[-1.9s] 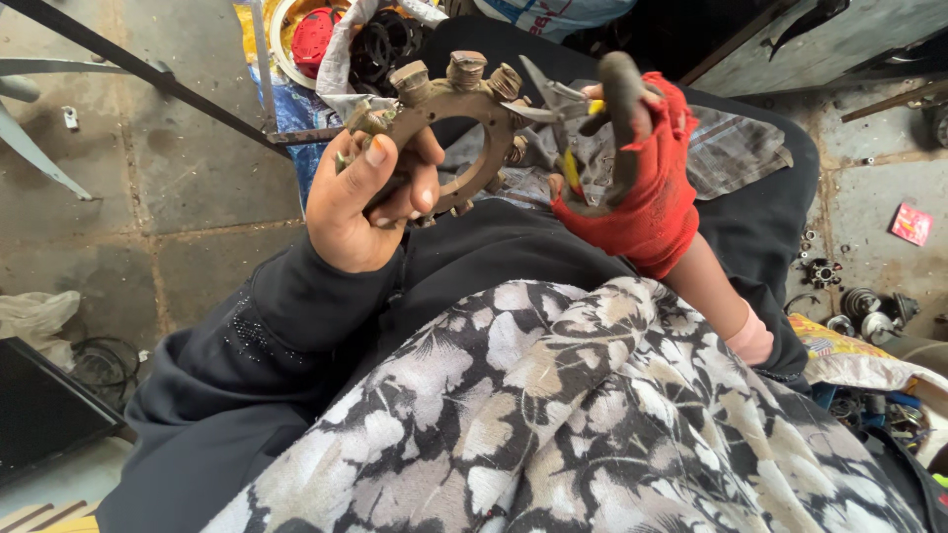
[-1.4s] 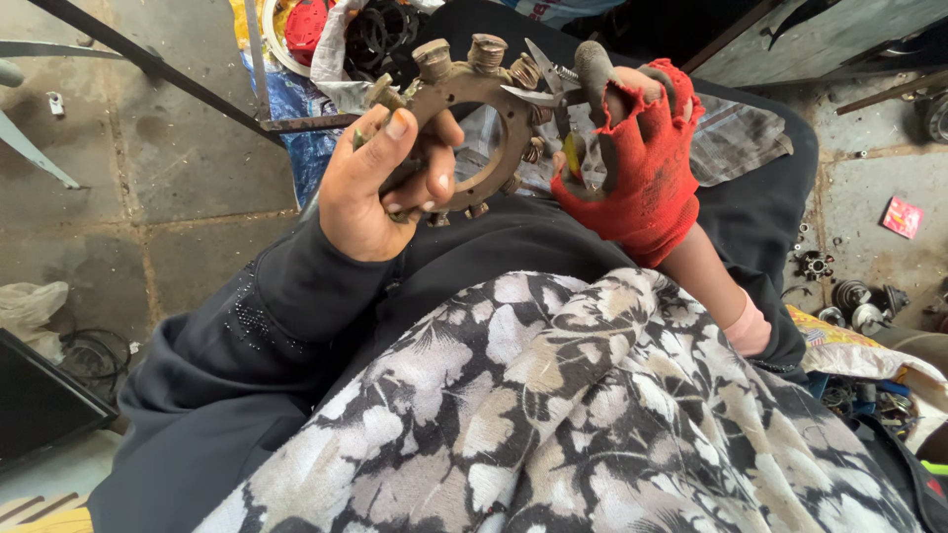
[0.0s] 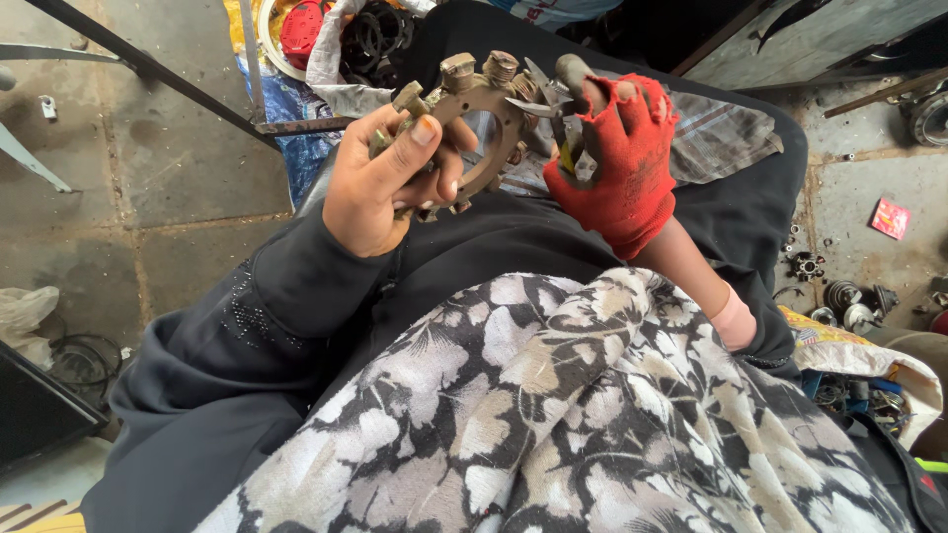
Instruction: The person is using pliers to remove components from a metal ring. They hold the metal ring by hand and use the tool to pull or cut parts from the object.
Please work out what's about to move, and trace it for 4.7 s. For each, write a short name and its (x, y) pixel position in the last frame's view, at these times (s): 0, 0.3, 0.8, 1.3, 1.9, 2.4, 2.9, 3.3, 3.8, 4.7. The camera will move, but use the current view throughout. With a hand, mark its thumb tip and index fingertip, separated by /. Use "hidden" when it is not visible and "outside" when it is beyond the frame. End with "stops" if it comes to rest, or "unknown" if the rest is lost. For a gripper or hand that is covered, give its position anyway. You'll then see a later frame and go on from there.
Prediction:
cutting pliers with yellow and red handles: (561, 117) (551, 120) (555, 125) (553, 131) (556, 126) (554, 127) (556, 137) (563, 123) stops
left hand: (422, 123)/(460, 144) (413, 100)/(454, 134) (390, 86)/(440, 123) (447, 144)/(473, 166) (422, 117)/(455, 144) (428, 126)/(459, 148) (425, 127)/(460, 153) (420, 104)/(459, 136) (437, 113)/(468, 132) (451, 113)/(476, 139)
right hand: (556, 159)/(572, 76) (556, 168)/(557, 96) (555, 165)/(566, 86) (546, 172)/(547, 128) (547, 162)/(561, 86) (553, 160)/(555, 106) (543, 168)/(554, 103) (548, 157)/(569, 89) (556, 144)/(570, 75) (565, 146)/(572, 89)

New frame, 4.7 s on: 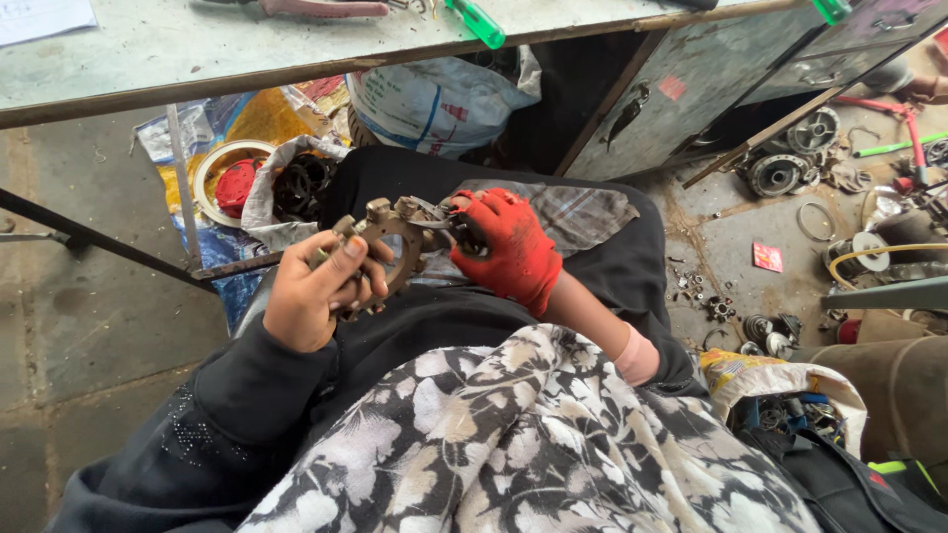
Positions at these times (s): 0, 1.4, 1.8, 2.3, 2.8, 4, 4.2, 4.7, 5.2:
toothed metal stator ring with wire coils: (375, 255) (370, 257) (385, 268) (341, 249) (357, 258) (327, 248) (329, 233) (393, 239) (380, 266)
cutting pliers with yellow and red handles: (450, 228) (444, 239) (449, 249) (445, 236) (442, 247) (427, 260) (426, 242) (466, 223) (479, 226)
left hand: (353, 241)/(380, 256) (341, 268)/(369, 274) (357, 281)/(381, 289) (282, 234)/(331, 251) (305, 255)/(350, 265) (239, 240)/(304, 248) (247, 233)/(306, 215) (373, 271)/(390, 249) (328, 262)/(362, 263)
right hand: (456, 247)/(448, 206) (440, 255)/(441, 216) (450, 271)/(442, 250) (440, 265)/(440, 229) (432, 265)/(433, 230) (424, 276)/(405, 267) (423, 260)/(398, 240) (452, 228)/(439, 215) (476, 239)/(446, 229)

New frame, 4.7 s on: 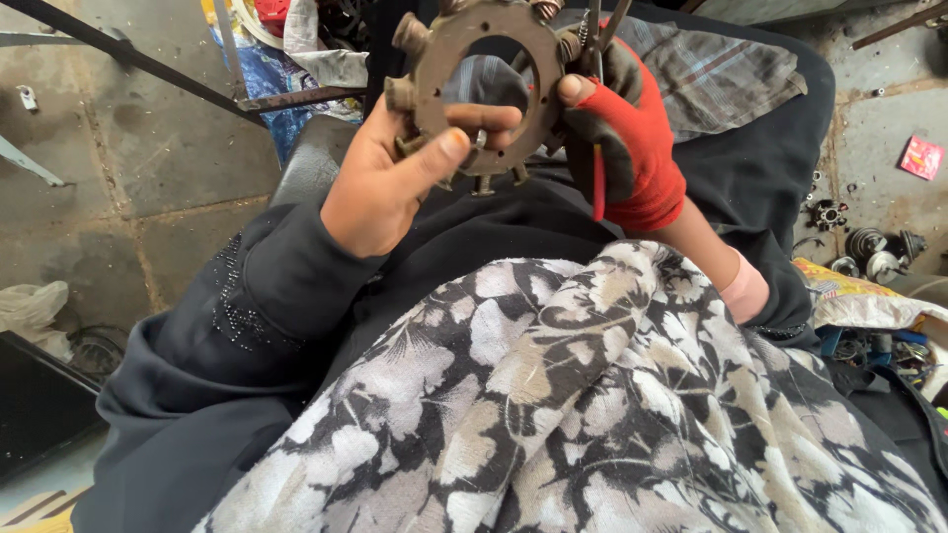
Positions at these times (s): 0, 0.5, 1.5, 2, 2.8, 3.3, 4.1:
toothed metal stator ring with wire coils: (487, 87) (468, 129) (437, 174) (427, 190) (411, 174) (416, 172) (422, 176)
cutting pliers with yellow and red handles: (595, 74) (623, 82) (578, 153) (560, 179) (525, 200) (537, 191) (536, 192)
left hand: (456, 136)/(481, 102) (396, 114)/(442, 122) (347, 143)/(411, 145) (348, 160)/(402, 171) (323, 119)/(383, 134) (357, 119)/(402, 123) (358, 120)/(408, 135)
right hand: (574, 80)/(555, 56) (616, 106)/(566, 82) (553, 188)/(553, 118) (564, 205)/(542, 153) (512, 227)/(499, 184) (537, 215)/(518, 168) (537, 216)/(515, 168)

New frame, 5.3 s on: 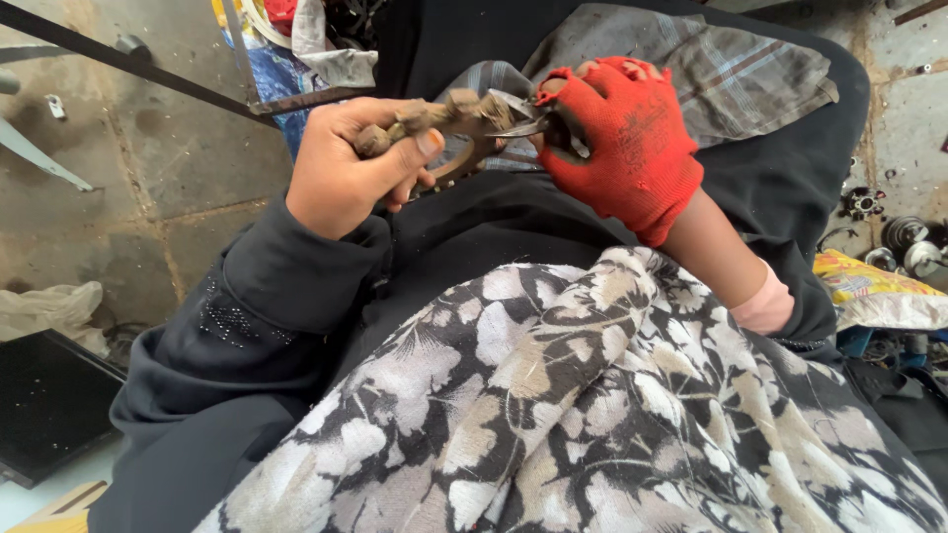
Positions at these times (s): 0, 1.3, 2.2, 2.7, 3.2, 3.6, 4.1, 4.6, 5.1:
toothed metal stator ring with wire coils: (441, 139) (428, 109) (459, 108) (427, 101) (415, 99) (438, 123) (436, 135) (442, 139) (436, 131)
cutting pliers with yellow and red handles: (547, 124) (541, 104) (507, 161) (474, 163) (540, 78) (540, 90) (538, 96) (542, 89) (539, 100)
left hand: (431, 140)/(441, 119) (378, 64)/(367, 111) (449, 99)/(468, 91) (420, 83)/(430, 80) (400, 85)/(412, 89) (435, 122)/(454, 95) (432, 128)/(447, 106) (425, 120)/(440, 123) (435, 125)/(452, 111)
right hand: (543, 139)/(550, 105) (528, 110)/(507, 104) (495, 190)/(471, 168) (518, 245)/(458, 144) (552, 132)/(548, 37) (548, 124)/(556, 38) (547, 129)/(550, 57) (549, 128)/(549, 71) (544, 133)/(544, 62)

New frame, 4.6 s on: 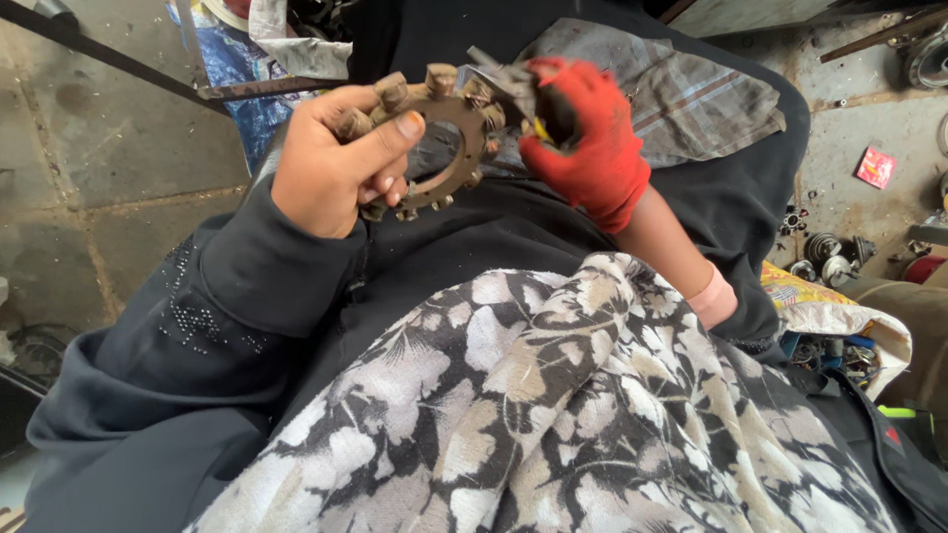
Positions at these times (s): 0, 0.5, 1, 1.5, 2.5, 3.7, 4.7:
cutting pliers with yellow and red handles: (524, 101) (521, 111) (532, 100) (527, 119) (516, 114) (527, 100) (508, 112)
left hand: (413, 121)/(426, 125) (423, 127)/(439, 114) (428, 152)/(442, 129) (423, 132)/(440, 115) (421, 122)/(430, 100) (418, 120)/(424, 90) (425, 126)/(433, 95)
right hand: (528, 139)/(533, 84) (524, 144)/(530, 74) (533, 144)/(519, 122) (525, 149)/(533, 93) (519, 148)/(526, 87) (530, 131)/(540, 76) (512, 145)/(521, 86)

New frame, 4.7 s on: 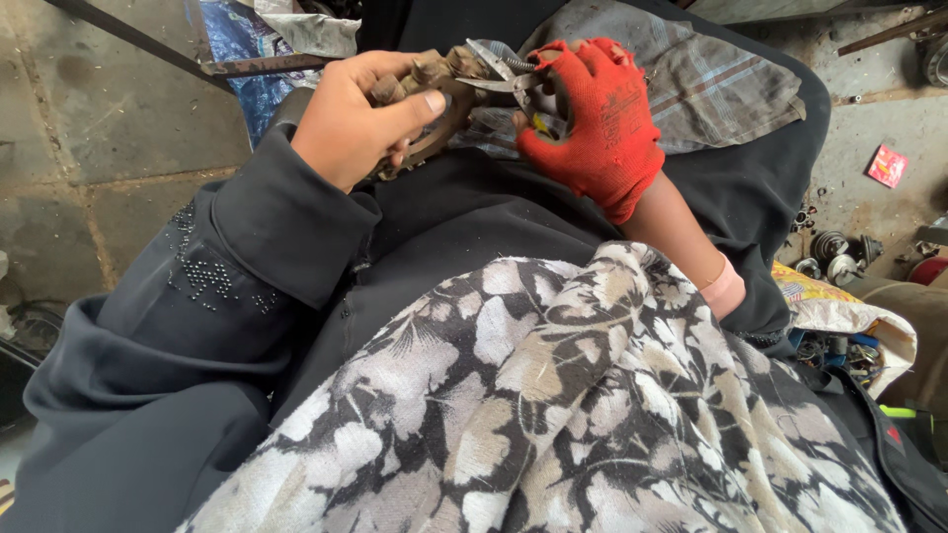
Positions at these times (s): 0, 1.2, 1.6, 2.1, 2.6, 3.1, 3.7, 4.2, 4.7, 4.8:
toothed metal stator ring with wire coils: (424, 110) (420, 101) (435, 94) (435, 94) (429, 97) (431, 103) (424, 133) (434, 126) (442, 135) (445, 136)
cutting pliers with yellow and red handles: (523, 90) (521, 90) (505, 109) (504, 106) (502, 111) (513, 109) (536, 114) (524, 114) (522, 122) (521, 123)
left hand: (436, 101)/(444, 69) (434, 88)/(435, 62) (456, 108)/(442, 80) (456, 112)/(432, 77) (446, 108)/(431, 83) (441, 98)/(439, 76) (428, 131)/(433, 100) (443, 109)/(443, 99) (456, 138)/(459, 108) (456, 139)/(458, 108)
right hand: (525, 127)/(537, 63) (522, 129)/(543, 80) (500, 144)/(517, 102) (501, 141)/(523, 96) (499, 141)/(511, 109) (513, 147)/(530, 98) (545, 147)/(553, 93) (523, 154)/(536, 98) (517, 150)/(533, 106) (518, 154)/(533, 109)

